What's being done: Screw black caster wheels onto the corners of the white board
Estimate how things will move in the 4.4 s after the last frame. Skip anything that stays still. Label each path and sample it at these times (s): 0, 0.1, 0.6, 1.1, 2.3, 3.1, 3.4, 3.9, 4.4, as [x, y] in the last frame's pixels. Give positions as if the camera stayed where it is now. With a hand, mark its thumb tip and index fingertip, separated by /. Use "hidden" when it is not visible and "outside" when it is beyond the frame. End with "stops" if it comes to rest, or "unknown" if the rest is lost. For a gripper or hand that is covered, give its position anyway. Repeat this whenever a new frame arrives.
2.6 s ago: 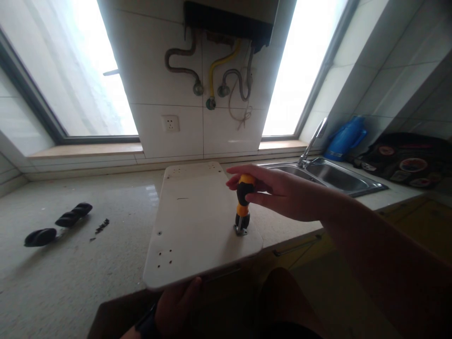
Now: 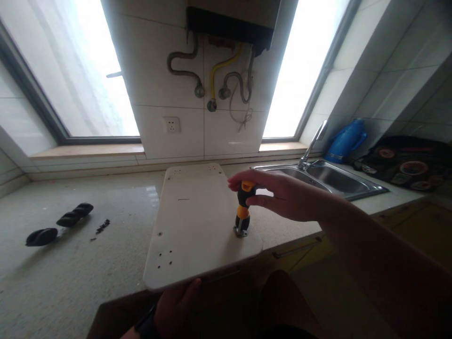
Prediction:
right hand: [246, 203]/[231, 183] [240, 202]/[238, 185] [247, 209]/[228, 185] [246, 199]/[230, 173] [241, 199]/[233, 176] [232, 197]/[238, 183] [244, 208]/[228, 190] [225, 208]/[242, 193] [243, 202]/[232, 192]

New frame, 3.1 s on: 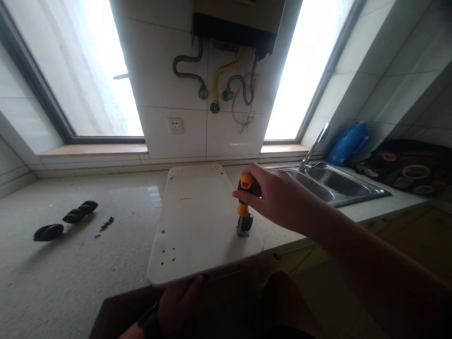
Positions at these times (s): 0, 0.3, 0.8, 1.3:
right hand: [236, 196]/[241, 182] [247, 207]/[232, 189] [229, 206]/[245, 192] [246, 200]/[236, 191]

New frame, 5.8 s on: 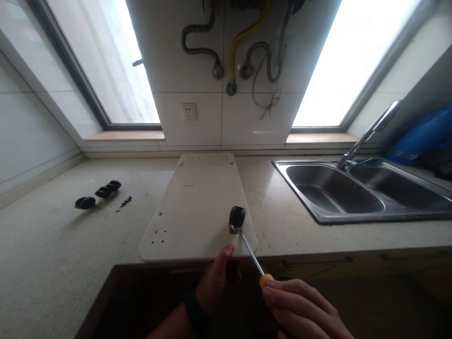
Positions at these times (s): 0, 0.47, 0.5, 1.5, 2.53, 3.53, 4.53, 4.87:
yellow and black screwdriver: hidden [307, 224] [306, 219] [236, 188] [233, 189] hidden hidden hidden
white board: [202, 202] [202, 203] [202, 203] [197, 209] [196, 210] [206, 211] stops
left hand: [231, 243]/[240, 268] [226, 245]/[236, 270] [225, 246]/[235, 272] [215, 260]/[217, 267] [214, 260]/[218, 261] [238, 261]/[246, 291] [239, 262]/[249, 294] [239, 261]/[249, 294]

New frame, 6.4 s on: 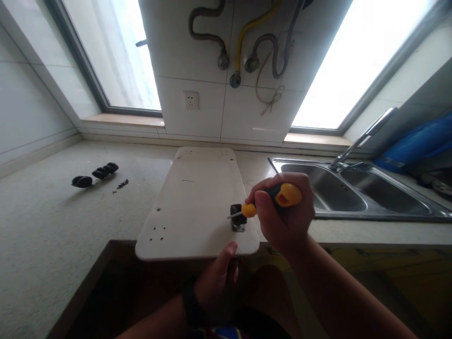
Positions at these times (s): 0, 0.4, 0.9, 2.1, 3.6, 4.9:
yellow and black screwdriver: [258, 205] [269, 204] [253, 203] [239, 194] [243, 200] hidden
left hand: [233, 240]/[240, 271] [234, 240]/[241, 270] [233, 241]/[240, 270] [233, 240]/[240, 268] [233, 240]/[240, 268] [233, 267]/[234, 221]
right hand: [253, 198]/[269, 188] [271, 180]/[282, 181] [247, 187]/[259, 184] [233, 185]/[239, 172] [238, 198]/[236, 181] unknown

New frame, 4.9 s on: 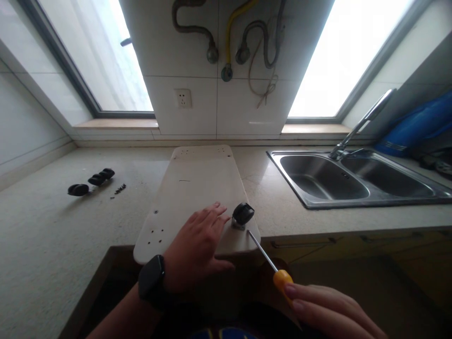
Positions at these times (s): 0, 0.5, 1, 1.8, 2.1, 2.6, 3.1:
yellow and black screwdriver: hidden hidden [261, 283] [254, 278] [299, 267] [272, 187] [241, 175]
left hand: [235, 265]/[234, 218] [231, 258]/[239, 216] [229, 254]/[239, 214] [222, 250]/[235, 213] [222, 252]/[233, 214] [210, 262]/[230, 221] [222, 263]/[231, 249]

